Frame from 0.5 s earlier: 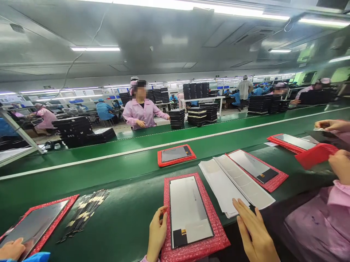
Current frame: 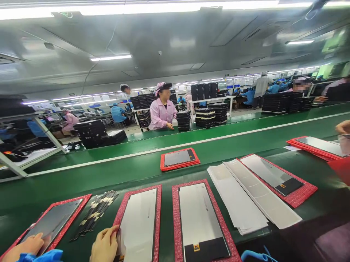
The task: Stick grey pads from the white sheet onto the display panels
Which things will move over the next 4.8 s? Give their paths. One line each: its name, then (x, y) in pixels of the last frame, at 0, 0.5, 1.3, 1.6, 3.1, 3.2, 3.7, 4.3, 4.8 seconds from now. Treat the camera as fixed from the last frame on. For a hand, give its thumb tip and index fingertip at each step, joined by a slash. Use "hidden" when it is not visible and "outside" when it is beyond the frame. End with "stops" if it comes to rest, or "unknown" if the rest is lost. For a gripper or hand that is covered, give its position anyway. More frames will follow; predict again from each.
display panel on red bubble sleeve: (137, 229) (73, 217) stops
stack of panels in red sleeves: (179, 159) (179, 159) (165, 159) (169, 167) (205, 225) stops
grey adhesive pad: hidden hidden hidden hidden hidden hidden (220, 173) (226, 171) (242, 166)
white backing sheet: (236, 197) (236, 197) (236, 197) (236, 197) (225, 197) (225, 198) (228, 200) (232, 199) (235, 195)
left hand: (114, 232)/(117, 228) (179, 173)/(179, 173) (174, 161)/(178, 164) (174, 170)/(176, 170) (219, 168)/(218, 167) (219, 170)/(218, 170) (223, 172)/(221, 172) (218, 175)/(213, 170) (221, 173)/(219, 174)

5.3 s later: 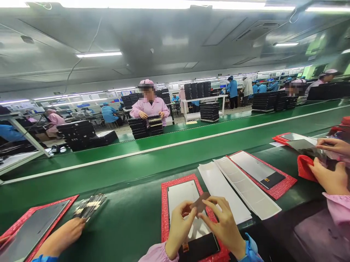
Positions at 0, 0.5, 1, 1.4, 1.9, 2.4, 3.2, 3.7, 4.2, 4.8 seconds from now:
grey adhesive pad: (201, 203) (202, 232) (203, 245) stops
left hand: (198, 207)/(199, 208) (193, 232)/(193, 234) (195, 246)/(191, 225) (194, 248)/(190, 226) (194, 247)/(190, 225) (194, 248)/(190, 225) (194, 250)/(189, 225) (193, 251)/(188, 224) (188, 258)/(191, 243) (200, 255)/(200, 237)
right hand: (204, 213)/(202, 202) (213, 229)/(214, 223) (215, 240)/(214, 229) (215, 240)/(214, 231) (215, 239)/(214, 233) (215, 239)/(214, 235) (215, 239)/(215, 236) (216, 240)/(213, 233) outside/(199, 258) (206, 257)/(199, 240)

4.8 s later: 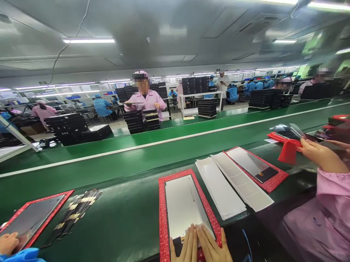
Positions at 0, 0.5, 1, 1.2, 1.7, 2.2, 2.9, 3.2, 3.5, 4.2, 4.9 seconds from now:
display panel on red bubble sleeve: (186, 210) (186, 210) (177, 216) (148, 219) (22, 231) stops
grey adhesive pad: (199, 232) (199, 232) (188, 242) (151, 249) hidden hidden hidden hidden hidden hidden hidden
grey adhesive pad: hidden hidden hidden hidden hidden hidden (207, 156) (207, 157) (208, 156) (204, 184) (197, 227)
white backing sheet: (219, 187) (219, 187) (219, 187) (219, 187) (219, 187) (213, 184) (215, 185) (215, 186) (216, 186) (220, 187) (220, 187)
left hand: (197, 246)/(198, 229) (177, 244)/(175, 226) (155, 214)/(153, 207) (126, 222)/(128, 218) (182, 182)/(182, 176) (204, 160)/(204, 161) (207, 160)/(207, 161) (206, 161)/(205, 161) (200, 160)/(199, 160) (206, 189)/(204, 191) (189, 228)/(190, 231)
right hand: (203, 248)/(197, 232) (215, 247)/(223, 218) (219, 237)/(221, 214) (221, 211)/(221, 193) (202, 161)/(201, 160) (204, 160)/(202, 161) (207, 158)/(204, 159) (207, 158)/(205, 159) (212, 154)/(211, 158) (205, 196)/(203, 193) (209, 222)/(210, 217)

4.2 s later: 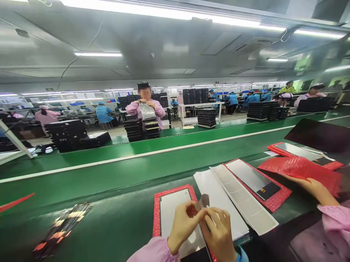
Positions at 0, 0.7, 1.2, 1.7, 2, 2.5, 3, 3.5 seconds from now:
grey adhesive pad: (203, 202) (195, 254) outside stops
left hand: (205, 208)/(203, 211) (185, 256)/(187, 260) outside/(181, 240) outside/(182, 239) outside/(181, 238) outside/(182, 239) outside/(182, 239) outside/(181, 240)
right hand: (204, 217)/(202, 213) (208, 249)/(209, 243) (211, 257)/(209, 244) (212, 257)/(208, 248) (212, 256)/(208, 251) (212, 256)/(208, 253) (212, 257)/(208, 255) outside/(207, 259)

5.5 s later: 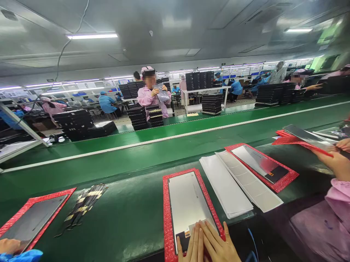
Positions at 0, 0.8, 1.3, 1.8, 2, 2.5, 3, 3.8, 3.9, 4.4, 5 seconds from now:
display panel on red bubble sleeve: (189, 207) (189, 207) (182, 213) (150, 204) (137, 200) stops
grey adhesive pad: (200, 228) (200, 228) (193, 235) hidden hidden hidden hidden hidden hidden hidden hidden
grey adhesive pad: hidden hidden hidden hidden hidden hidden hidden (234, 207) (234, 207) (230, 207) (261, 183)
white sheet of grey pads: (249, 180) (249, 180) (249, 180) (249, 180) (248, 178) (246, 176) (223, 179) (227, 183) (228, 183) (230, 182) (223, 184)
left hand: (203, 244)/(203, 230) (175, 236)/(173, 219) (158, 213)/(158, 209) unknown
right hand: (206, 246)/(198, 229) (207, 250)/(209, 221) (211, 241)/(209, 216) (231, 182)/(230, 172) (246, 188)/(243, 183) (250, 185)/(249, 182) (231, 193)/(227, 189) (230, 211)/(229, 205) (230, 210)/(230, 207) (231, 206)/(228, 204) (267, 182)/(269, 175)

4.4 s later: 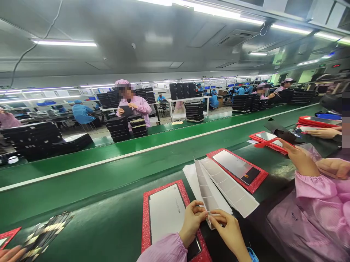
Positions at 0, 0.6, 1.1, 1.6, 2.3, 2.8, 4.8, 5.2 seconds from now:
grey adhesive pad: (211, 218) (236, 188) (197, 224) (185, 246) (185, 252) (186, 251) (182, 251) (182, 251)
left hand: (210, 212)/(204, 205) (200, 210)/(194, 199) (195, 237)/(194, 237) (177, 251)/(175, 252) (178, 258)/(175, 256) (178, 259)/(176, 256) outside/(189, 253) outside/(161, 250)
right hand: (211, 216)/(209, 215) (240, 186)/(242, 179) (193, 244)/(188, 228) (192, 233)/(192, 223) (199, 244)/(194, 222) (199, 244)/(193, 226) outside/(182, 258) outside/(187, 239)

